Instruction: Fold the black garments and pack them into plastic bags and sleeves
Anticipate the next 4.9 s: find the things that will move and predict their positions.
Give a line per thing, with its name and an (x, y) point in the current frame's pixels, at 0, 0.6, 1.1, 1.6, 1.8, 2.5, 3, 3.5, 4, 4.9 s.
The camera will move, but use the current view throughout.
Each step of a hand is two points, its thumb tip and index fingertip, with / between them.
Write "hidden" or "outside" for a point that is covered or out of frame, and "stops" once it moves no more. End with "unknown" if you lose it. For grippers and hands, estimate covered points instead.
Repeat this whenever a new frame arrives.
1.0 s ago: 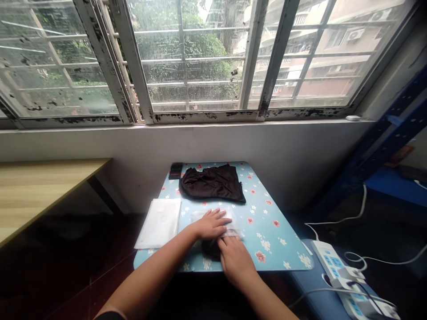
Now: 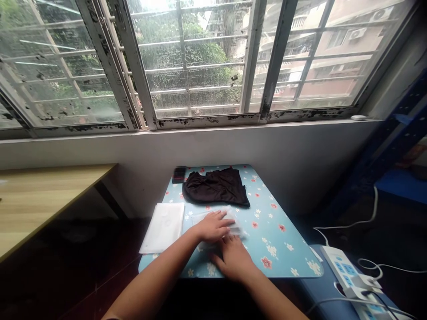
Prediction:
black garment: (222, 238) (222, 233) (230, 238) (225, 244) (230, 244) hidden hidden hidden hidden hidden
frosted plastic bag with logo: (219, 224) (222, 228) (229, 234) (226, 243) (232, 243) (261, 233) (263, 196) (267, 198) stops
black garment: (218, 188) (218, 188) (218, 188) (218, 188) (218, 188) (218, 188) (217, 187) (218, 188) (223, 234) (228, 242)
left hand: (230, 231)/(235, 222) (190, 247)/(207, 240) (213, 256)/(218, 260) (209, 270)/(217, 272) (203, 258)/(209, 263) (210, 211)/(212, 210) (192, 196)/(195, 193) (187, 193)/(191, 194) (183, 234)/(187, 234) (187, 248)/(190, 248)
right hand: (212, 255)/(213, 235) (236, 272)/(225, 268) (226, 264)/(217, 260) (243, 257)/(237, 257) (263, 255)/(256, 253) (264, 254)/(260, 237) (255, 206)/(259, 198) (256, 206)/(250, 205) (264, 243)/(260, 247) (273, 251)/(267, 249)

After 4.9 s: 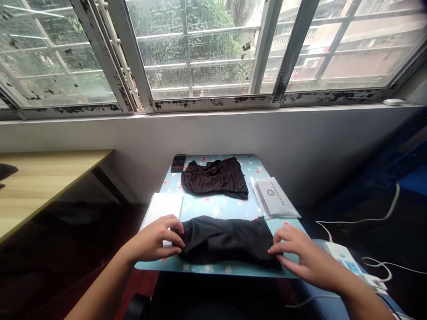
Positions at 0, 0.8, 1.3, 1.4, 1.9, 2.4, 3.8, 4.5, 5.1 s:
black garment: (227, 241) (238, 244) (223, 247) (222, 246) (218, 242) (214, 249) (221, 254) (240, 281) (218, 263)
frosted plastic bag with logo: hidden hidden hidden hidden hidden hidden (159, 215) (221, 220) (217, 214)
left hand: (181, 246)/(185, 245) (203, 225)/(205, 224) (204, 224)/(212, 218) (191, 209)/(202, 206) (206, 223)/(212, 216) (192, 246)/(194, 229) (166, 221)/(167, 225) (208, 238)/(213, 233) (204, 225)/(210, 222)
right hand: (276, 253)/(269, 250) (262, 232)/(264, 233) (231, 237)/(236, 212) (202, 280)/(199, 235) (196, 280)/(190, 253) (229, 275)/(223, 273) (213, 230)/(213, 228) (230, 249)/(225, 248) (217, 234)/(210, 230)

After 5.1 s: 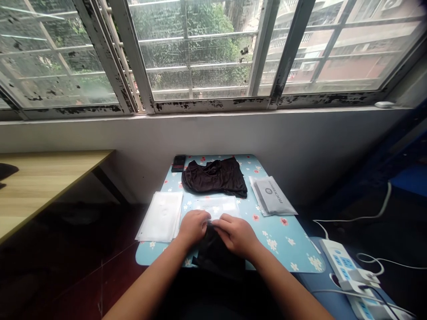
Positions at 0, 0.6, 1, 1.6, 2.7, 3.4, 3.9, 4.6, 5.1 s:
black garment: (220, 254) (218, 250) (219, 249) (221, 243) (218, 255) (214, 235) (216, 227) (214, 224) (216, 224)
frosted plastic bag with logo: (218, 212) (215, 208) (216, 207) (217, 211) (216, 232) (211, 223) (212, 222) (211, 217) (211, 217)
left hand: (205, 223)/(211, 220) (209, 223)/(214, 219) (211, 223)/(217, 219) (206, 226)/(215, 221) (232, 235)/(241, 228) (221, 214)/(226, 210) (223, 220)/(229, 213) (187, 239)/(198, 228) (198, 243)/(206, 240)
right hand: (218, 230)/(211, 226) (215, 226)/(210, 223) (214, 223)/(212, 221) (233, 215)/(234, 208) (235, 272)/(216, 243) (219, 248)/(211, 231) (205, 253)/(208, 230) (207, 263)/(204, 237) (200, 248)/(202, 228)

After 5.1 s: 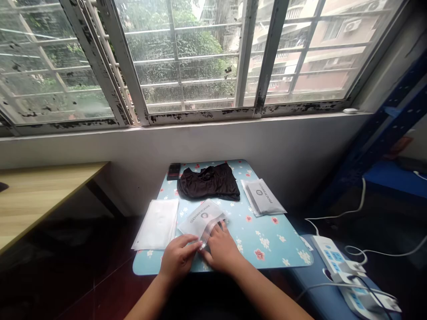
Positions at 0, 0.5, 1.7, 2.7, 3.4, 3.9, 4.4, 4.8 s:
frosted plastic bag with logo: (206, 220) (203, 224) (200, 228) (200, 230) (259, 189) (267, 191) (253, 185) (253, 181)
left hand: (194, 246)/(202, 243) (194, 249)/(199, 247) (189, 253)/(196, 251) (182, 251)/(186, 252) (194, 204)/(191, 198) (184, 199)/(188, 196) (185, 198)/(189, 194) (188, 195)/(192, 192)
right hand: (197, 251)/(197, 232) (208, 254)/(205, 248) (209, 254)/(203, 247) (238, 234)/(234, 233) (278, 204)/(266, 188) (285, 208)/(272, 192) (269, 206)/(255, 187) (239, 193)/(236, 194)

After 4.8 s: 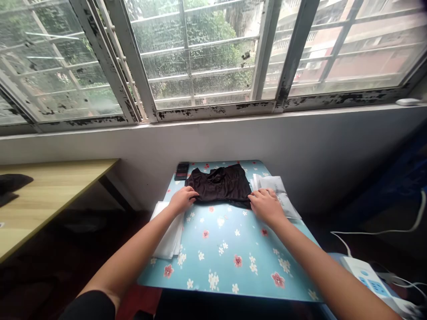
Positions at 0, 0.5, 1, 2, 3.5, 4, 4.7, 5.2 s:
black garment: (220, 186) (222, 192) (225, 249) (227, 246) (241, 259) (231, 259) (219, 255) (224, 258)
left hand: (195, 199)/(199, 196) (184, 206)/(189, 207) (184, 223)/(186, 220) (186, 214)/(186, 217) (219, 265)/(227, 245) (212, 250)/(217, 233) (205, 246)/(210, 232) (211, 267)/(207, 236)
right hand: (253, 200)/(249, 201) (271, 217)/(266, 217) (255, 237)/(249, 229) (252, 203)/(247, 203) (269, 244)/(267, 247) (243, 242)/(249, 225) (208, 301)/(204, 284) (239, 287)/(235, 288)

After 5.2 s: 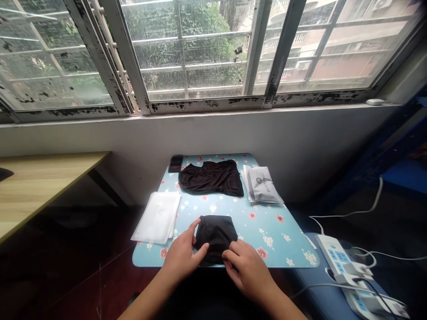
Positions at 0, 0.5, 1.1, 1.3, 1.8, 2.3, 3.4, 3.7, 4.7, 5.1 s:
black garment: (216, 237) (215, 234) (212, 230) (213, 233) (216, 235) (224, 246) (224, 262) (213, 255) (216, 244) (220, 242)
frosted plastic bag with logo: hidden hidden hidden hidden (159, 213) (196, 207) (207, 215) (204, 211) stops
left hand: (204, 246)/(201, 220) (207, 258)/(209, 231) (200, 250)/(206, 234) (185, 232)/(185, 220) (166, 222)/(168, 224) (190, 215)/(193, 214) (196, 224)/(201, 219) (194, 227)/(203, 222) (197, 227)/(204, 221) (200, 230)/(207, 224)
right hand: (229, 260)/(225, 261) (227, 250)/(227, 248) (231, 254)/(226, 253) (231, 250)/(233, 251) (207, 216)/(205, 209) (227, 228)/(223, 221) (217, 242)/(213, 242) (203, 230)/(201, 227) (228, 218)/(229, 211) (227, 216)/(231, 219)

